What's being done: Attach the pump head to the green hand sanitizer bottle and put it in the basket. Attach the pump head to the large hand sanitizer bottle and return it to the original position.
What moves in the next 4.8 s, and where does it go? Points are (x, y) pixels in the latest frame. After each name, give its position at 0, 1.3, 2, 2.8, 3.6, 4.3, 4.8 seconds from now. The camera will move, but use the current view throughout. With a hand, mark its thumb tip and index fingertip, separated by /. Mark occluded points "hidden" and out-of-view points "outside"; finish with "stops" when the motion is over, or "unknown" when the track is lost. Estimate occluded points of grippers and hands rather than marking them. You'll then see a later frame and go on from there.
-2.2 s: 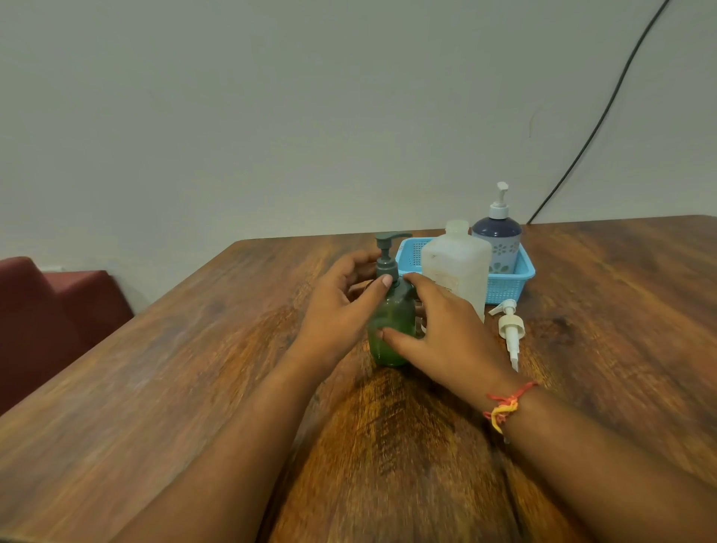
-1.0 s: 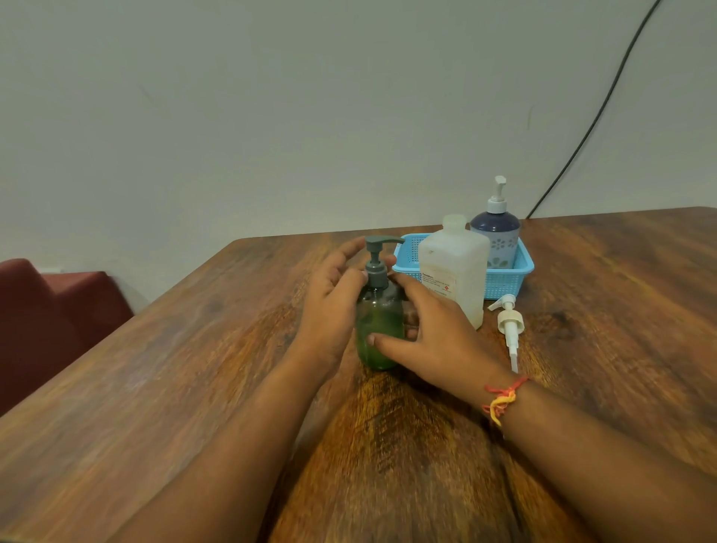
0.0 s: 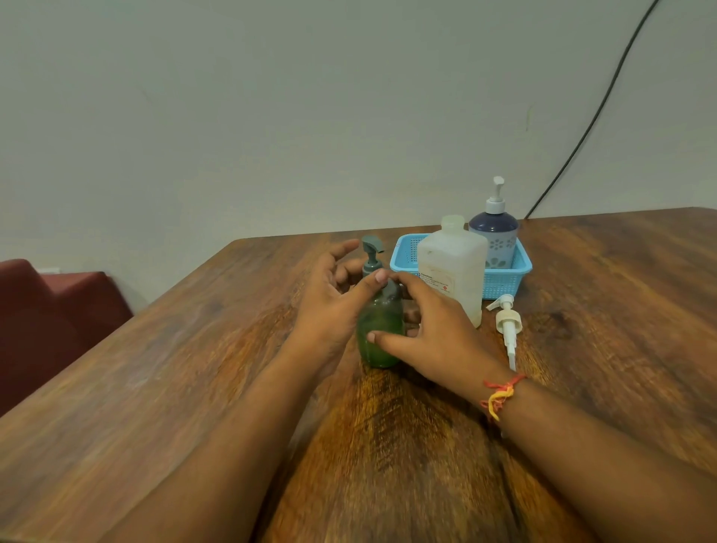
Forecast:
green sanitizer bottle: (381, 321) (417, 208) (432, 249) (459, 227) stops
dark green pump head: (372, 253) (369, 148) (421, 203) (430, 204) stops
large translucent white sanitizer bottle: (451, 272) (447, 278) (451, 277) (457, 283) (436, 274) (413, 268) (424, 274)
white pump head with tube: (509, 320) (509, 320) (509, 320) (518, 320) (607, 241) (638, 215) (611, 215)
left hand: (384, 277)/(362, 245) (384, 157)/(377, 167) (428, 218)/(416, 221) (452, 274)/(428, 271) (439, 312)/(412, 250) (416, 304)/(388, 249) (423, 309)/(401, 247)
right hand: (368, 332)/(386, 266) (432, 273)/(481, 239) (433, 271)/(486, 231) (506, 304)/(541, 328) (594, 230)/(586, 235) (612, 212)/(624, 217) (588, 215)/(592, 214)

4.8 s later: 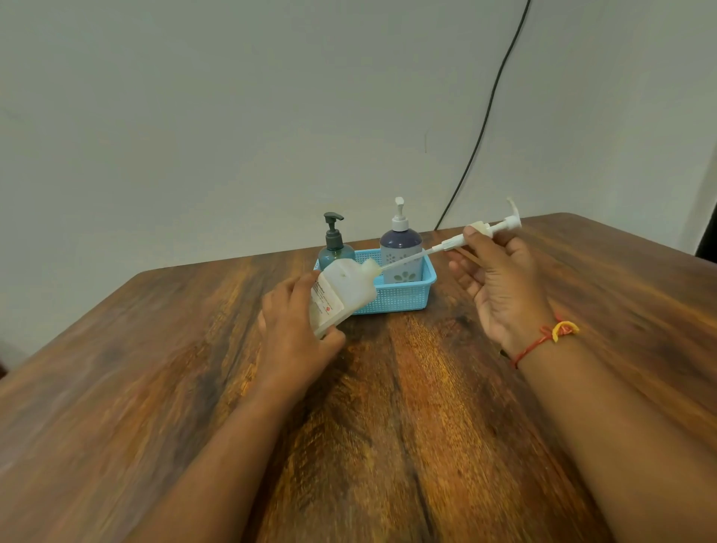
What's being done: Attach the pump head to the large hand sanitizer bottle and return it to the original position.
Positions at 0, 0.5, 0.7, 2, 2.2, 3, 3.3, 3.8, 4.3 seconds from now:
large translucent white sanitizer bottle: (339, 294) (366, 302) (376, 299) (397, 306) (401, 308) (406, 313) (411, 308) (410, 314) (417, 320)
white pump head with tube: (479, 233) (424, 252) (415, 254) (420, 239) (428, 241) (423, 242) (439, 247) (430, 244) (421, 240)
left hand: (340, 330)/(313, 270) (369, 339)/(345, 273) (380, 339)/(349, 274) (405, 342)/(371, 278) (409, 347)/(375, 280) (417, 347)/(387, 285) (419, 350)/(389, 286) (421, 350)/(389, 284) (420, 343)/(395, 287)
right hand: (469, 231)/(474, 229) (415, 264)/(417, 245) (414, 262)/(407, 246) (420, 251)/(431, 219) (418, 256)/(431, 230) (428, 245)/(414, 229) (419, 255)/(426, 231) (423, 245)/(424, 229) (427, 248)/(418, 229)

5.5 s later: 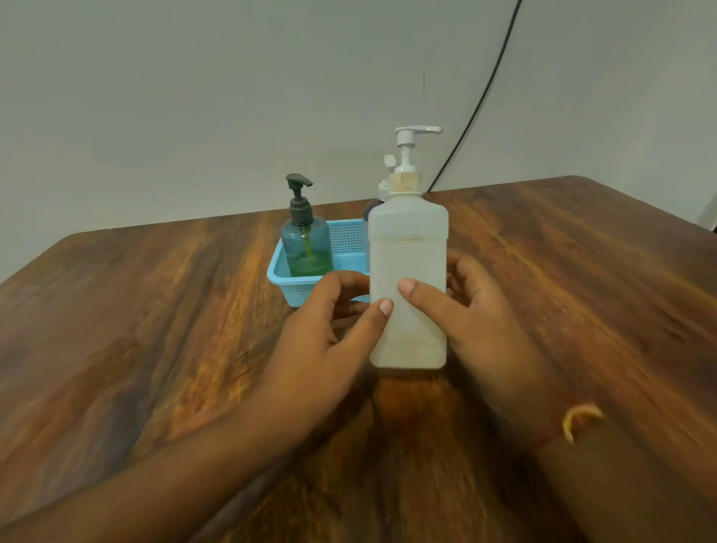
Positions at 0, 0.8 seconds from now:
large translucent white sanitizer bottle: (408, 280) (570, 176)
white pump head with tube: (404, 176) (579, 129)
left hand: (390, 298)/(382, 276) (535, 203)/(520, 197)
right hand: (414, 287)/(427, 248) (560, 171)/(598, 168)

